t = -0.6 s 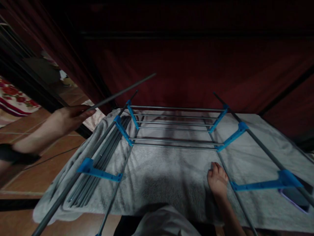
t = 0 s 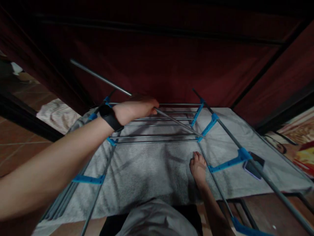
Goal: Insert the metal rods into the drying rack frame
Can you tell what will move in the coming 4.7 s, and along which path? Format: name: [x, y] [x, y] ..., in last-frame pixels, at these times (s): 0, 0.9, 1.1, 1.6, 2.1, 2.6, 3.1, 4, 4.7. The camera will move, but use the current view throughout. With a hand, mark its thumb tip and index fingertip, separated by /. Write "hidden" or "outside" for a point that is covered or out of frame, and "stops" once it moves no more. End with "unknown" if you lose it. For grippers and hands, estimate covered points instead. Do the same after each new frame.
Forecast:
gray metal rod: [150, 106] [156, 148] [154, 150] [157, 150] [160, 153] [165, 158] [167, 157] [160, 157] [156, 157]
left hand: [155, 113]/[154, 113] [151, 152]/[157, 150] [150, 154]/[154, 152] [140, 151]/[143, 152] [129, 155]/[135, 153] [144, 164]/[149, 161] [148, 162]/[152, 158] [144, 161]/[144, 162] [148, 160]/[148, 159]
right hand: [194, 160]/[193, 153] [205, 144]/[205, 146] [204, 143]/[206, 147] [207, 154]/[208, 153] [205, 156]/[206, 154] [189, 156]/[190, 156] [190, 152]/[190, 154] [190, 152]/[190, 153] [185, 153]/[187, 155]

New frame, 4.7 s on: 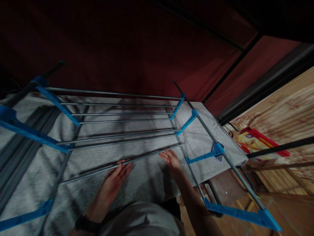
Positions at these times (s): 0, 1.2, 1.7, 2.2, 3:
gray metal rod: [133, 159] [124, 157] [110, 129] [134, 100] [132, 161]
left hand: [123, 165]/[122, 164] [146, 160]/[148, 159] [135, 147]/[139, 144] [127, 144]/[132, 138] [130, 164]/[137, 160]
right hand: [166, 150]/[167, 152] [167, 161]/[168, 161] [157, 170]/[156, 180] [161, 161]/[160, 161] [171, 150]/[174, 150]

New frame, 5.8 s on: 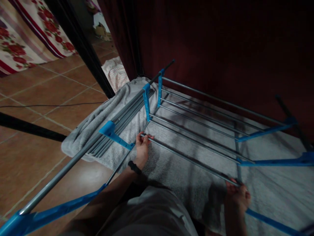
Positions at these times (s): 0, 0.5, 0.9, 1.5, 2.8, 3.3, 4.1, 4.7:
right hand: [239, 183]/[242, 187] [237, 183]/[242, 185] [236, 182]/[240, 184] [235, 182]/[240, 185] [236, 180]/[241, 181] [235, 180]/[240, 180] [235, 178]/[239, 179] [235, 180]/[240, 181]

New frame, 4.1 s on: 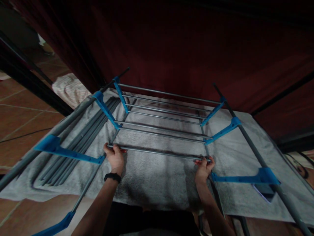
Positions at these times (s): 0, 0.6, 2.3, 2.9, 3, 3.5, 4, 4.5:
gray metal rod: [159, 153] [159, 153] [156, 151] [159, 153] [158, 153] [159, 155] [162, 152] [154, 148]
left hand: [116, 146]/[109, 142] [116, 146]/[111, 144] [113, 143]/[112, 146] [112, 146]/[112, 146] [112, 146]/[112, 146] [122, 146]/[121, 147] [142, 147]/[140, 147] [141, 145]/[137, 150]
right hand: [204, 157]/[209, 157] [205, 159]/[210, 159] [206, 157]/[209, 158] [207, 159]/[209, 160] [207, 160]/[209, 162] [207, 160]/[208, 162] [193, 156]/[194, 158] [196, 152]/[196, 152]

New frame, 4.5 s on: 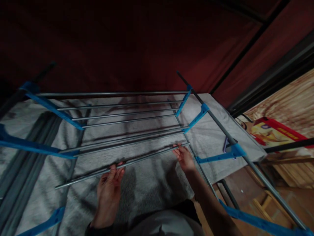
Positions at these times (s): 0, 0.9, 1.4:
left hand: [117, 165]/[113, 174] [116, 168]/[114, 167] [104, 172]/[102, 172]
right hand: [178, 146]/[179, 146] [185, 143]/[187, 143] [192, 142]/[190, 143]

